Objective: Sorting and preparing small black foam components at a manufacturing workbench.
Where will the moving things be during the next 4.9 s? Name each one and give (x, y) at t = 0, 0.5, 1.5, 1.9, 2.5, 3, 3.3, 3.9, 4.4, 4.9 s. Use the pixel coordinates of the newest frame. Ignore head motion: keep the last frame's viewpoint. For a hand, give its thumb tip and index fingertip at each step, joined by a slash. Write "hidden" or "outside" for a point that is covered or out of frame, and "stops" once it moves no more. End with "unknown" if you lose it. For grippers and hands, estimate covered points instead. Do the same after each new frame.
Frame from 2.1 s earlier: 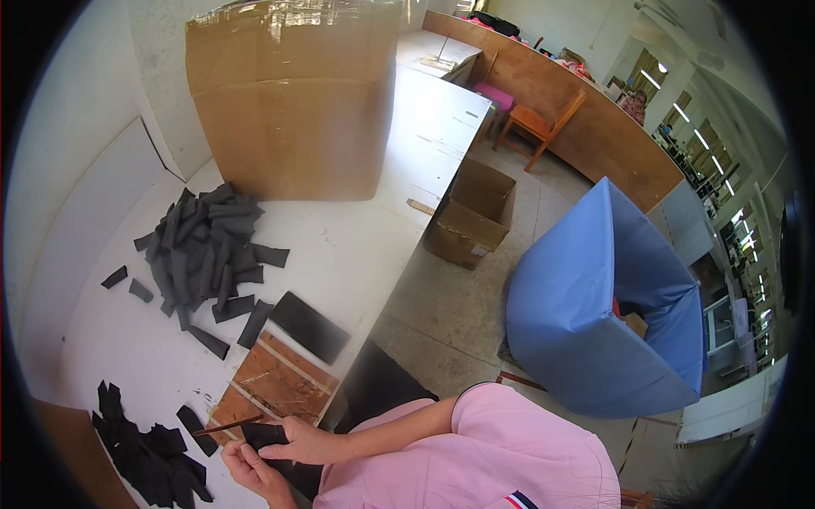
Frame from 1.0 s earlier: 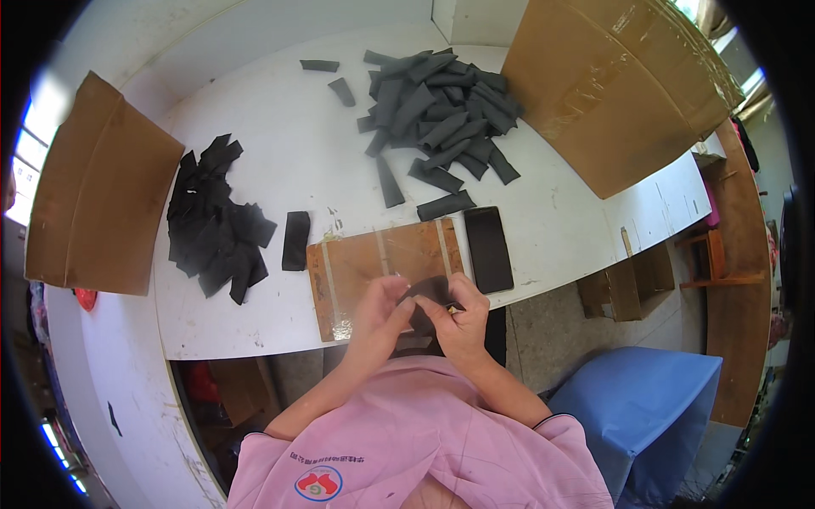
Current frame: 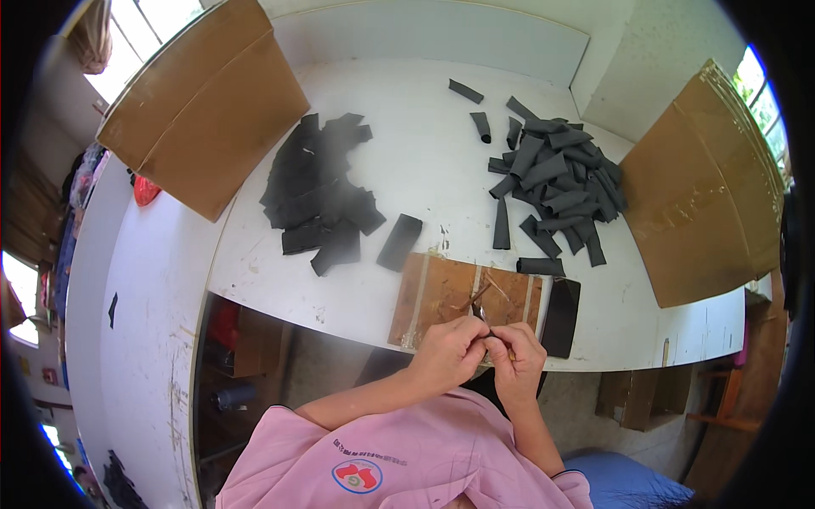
black foam sleeve: (484, 328) (474, 324) (491, 317) (486, 306) (482, 318) (487, 291) (469, 280) (487, 286) (485, 289) (483, 279)
left hand: (482, 341)/(484, 334) (468, 326)/(466, 317) (475, 333)/(474, 300) (465, 315)/(454, 305) (468, 316)/(478, 305) (466, 287)/(503, 262) (448, 274)/(467, 258) (470, 286)/(473, 278) (486, 302)/(490, 283) (462, 282)/(466, 277)
right hand: (482, 344)/(494, 332) (481, 333)/(480, 331) (493, 324)/(501, 333) (483, 322)/(486, 327) (490, 318)/(497, 318) (500, 268)/(497, 286) (479, 275)/(476, 290) (493, 286)/(494, 280) (476, 309)/(481, 302) (474, 300)/(490, 291)

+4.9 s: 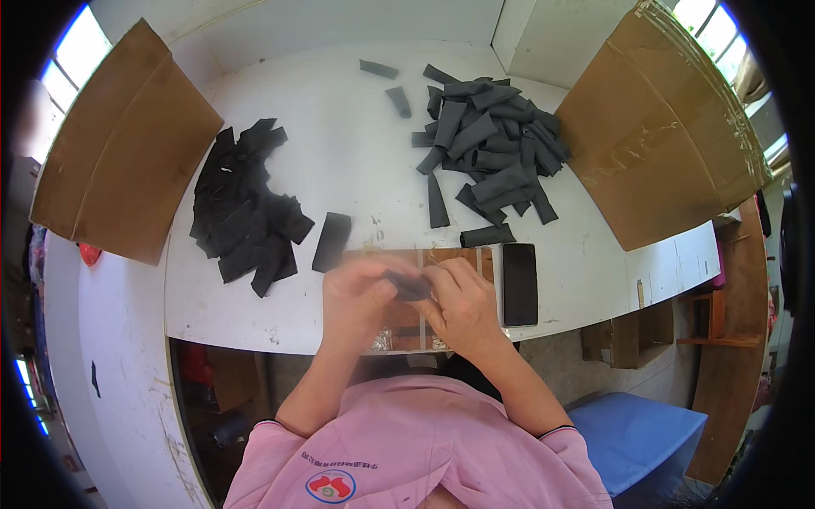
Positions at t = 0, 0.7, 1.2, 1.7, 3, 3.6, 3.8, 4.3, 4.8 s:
black foam sleeve: (407, 285) (425, 293) (430, 296) (393, 281) (457, 141) stops
black foam sleeve: (331, 242) (331, 242) (331, 242) (331, 242) (392, 320) (420, 322) (412, 326) (405, 325) (395, 303)
left hand: (391, 287)/(395, 279) (437, 300)/(432, 296) (428, 303)/(432, 287) (357, 274)/(370, 270) (384, 327)/(371, 308) (394, 338)/(393, 332) (392, 330)/(394, 331) (389, 325)/(390, 323) (398, 326)/(393, 318)
right hand: (415, 295)/(429, 283) (424, 306)/(418, 292) (424, 306)/(423, 294) (415, 297)/(428, 293) (391, 330)/(396, 323) (423, 328)/(429, 324) (428, 332)/(428, 328) (414, 340)/(419, 324) (411, 321)/(412, 313)

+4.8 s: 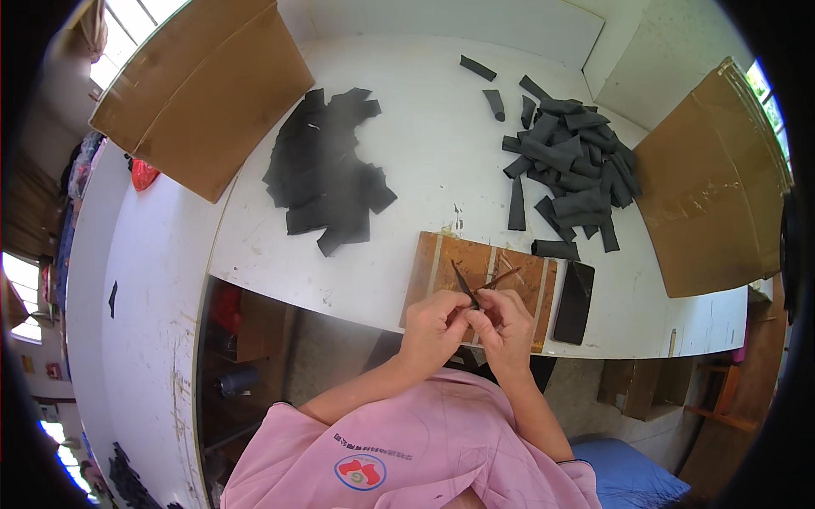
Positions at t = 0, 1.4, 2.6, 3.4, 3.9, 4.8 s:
black foam sleeve: (467, 289) (475, 311) (523, 296) (509, 268) (492, 260) (521, 284)
left hand: (466, 311)/(465, 302) (456, 333)/(466, 294) (492, 276)/(505, 252) (483, 258)/(494, 243) (463, 255)/(479, 232) (493, 274)/(503, 267)
right hand: (479, 310)/(482, 302) (473, 324)/(475, 338) (526, 276)/(529, 282) (509, 253)/(506, 269) (499, 253)/(496, 266) (527, 264)/(522, 268)

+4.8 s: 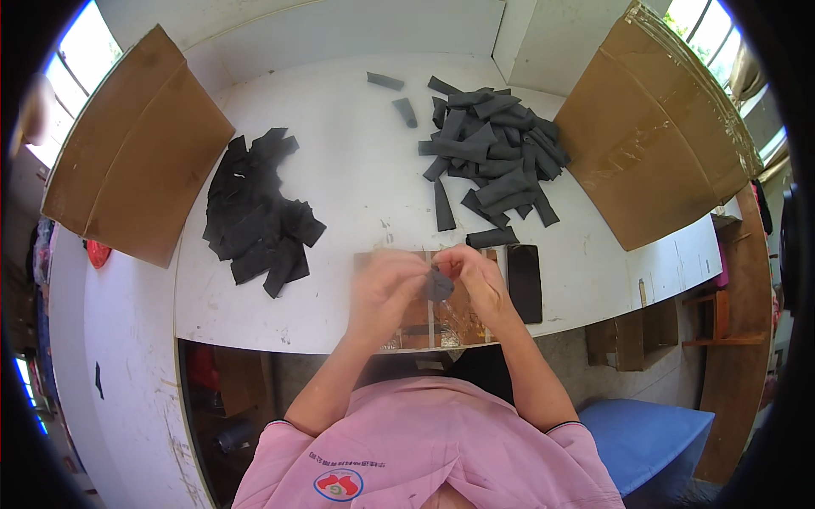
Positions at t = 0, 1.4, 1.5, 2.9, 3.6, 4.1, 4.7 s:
black foam sleeve: (437, 285) (440, 279) (443, 282) (406, 282) (450, 279) (504, 245) (508, 157)
black foam sleeve: (279, 272) (279, 272) (279, 272) (279, 272) (279, 272) (271, 271) (359, 305)
left hand: (418, 281)/(425, 271) (439, 285)/(439, 271) (440, 285)/(439, 273) (378, 267)/(389, 263) (425, 294)/(427, 284) (312, 287)/(302, 267) (353, 318)/(349, 322)
right hand: (448, 262)/(446, 267) (422, 293)/(427, 289) (425, 292)/(430, 291) (414, 300)/(431, 295) (441, 301)/(439, 293) (464, 257)/(461, 256) (403, 337)/(393, 331)

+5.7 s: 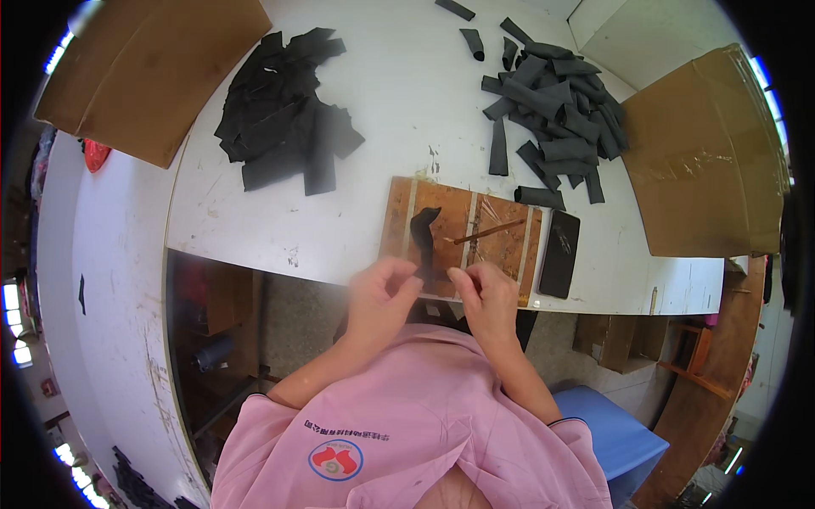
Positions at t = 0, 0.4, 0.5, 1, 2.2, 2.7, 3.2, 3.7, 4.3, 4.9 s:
black foam sleeve: (424, 242) (408, 235) (417, 224) (462, 237) (513, 302) (510, 215) (520, 255) (510, 235) (507, 235) (513, 241)
left hand: (417, 279)/(415, 276) (421, 268)/(418, 262) (423, 261)/(419, 254) (431, 264)/(432, 242) (481, 295)/(495, 262) (469, 191)/(497, 182) (497, 238)/(502, 210) (497, 233)/(500, 218) (507, 243)/(504, 235) (505, 243)/(512, 218)
right hand: (448, 283)/(459, 281) (436, 269)/(435, 263) (441, 263)/(441, 255) (454, 265)/(449, 267) (506, 291)/(506, 295) (519, 210)/(516, 228) (499, 219)/(498, 234) (508, 217)/(505, 226) (482, 246)/(481, 240) (486, 247)/(487, 228)

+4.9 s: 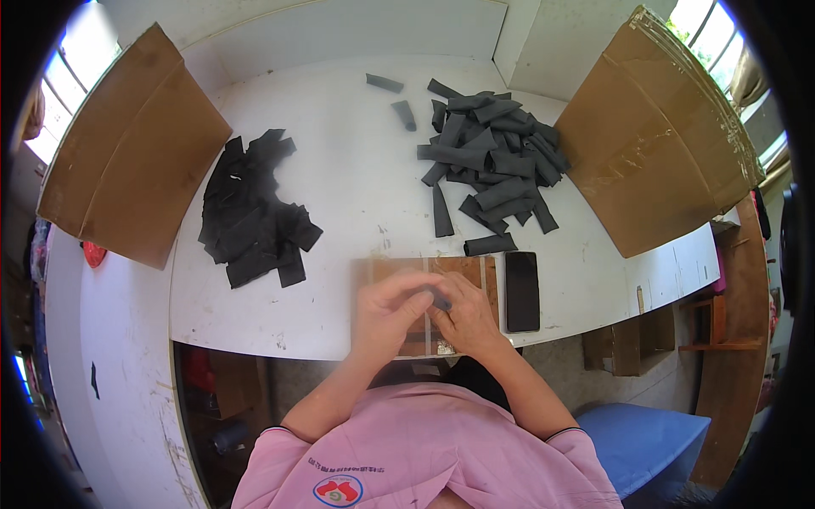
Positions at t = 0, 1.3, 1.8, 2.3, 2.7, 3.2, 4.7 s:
black foam sleeve: (439, 298) (428, 287) (511, 123) hidden hidden hidden hidden
black foam sleeve: hidden (293, 234) (290, 233) (331, 242) (358, 317) (376, 330) (377, 331)
left hand: (436, 301)/(437, 278) (424, 291)/(420, 286) (338, 250)/(328, 244) (345, 269)/(343, 265) (367, 347)/(368, 341) (375, 339)/(381, 335) (377, 336)/(382, 335)
right hand: (434, 306)/(430, 289) (426, 305)/(437, 300) (496, 176)/(480, 190) (412, 331)/(414, 335) (383, 312)/(380, 313) (404, 334)/(411, 325) (417, 341)/(412, 326)

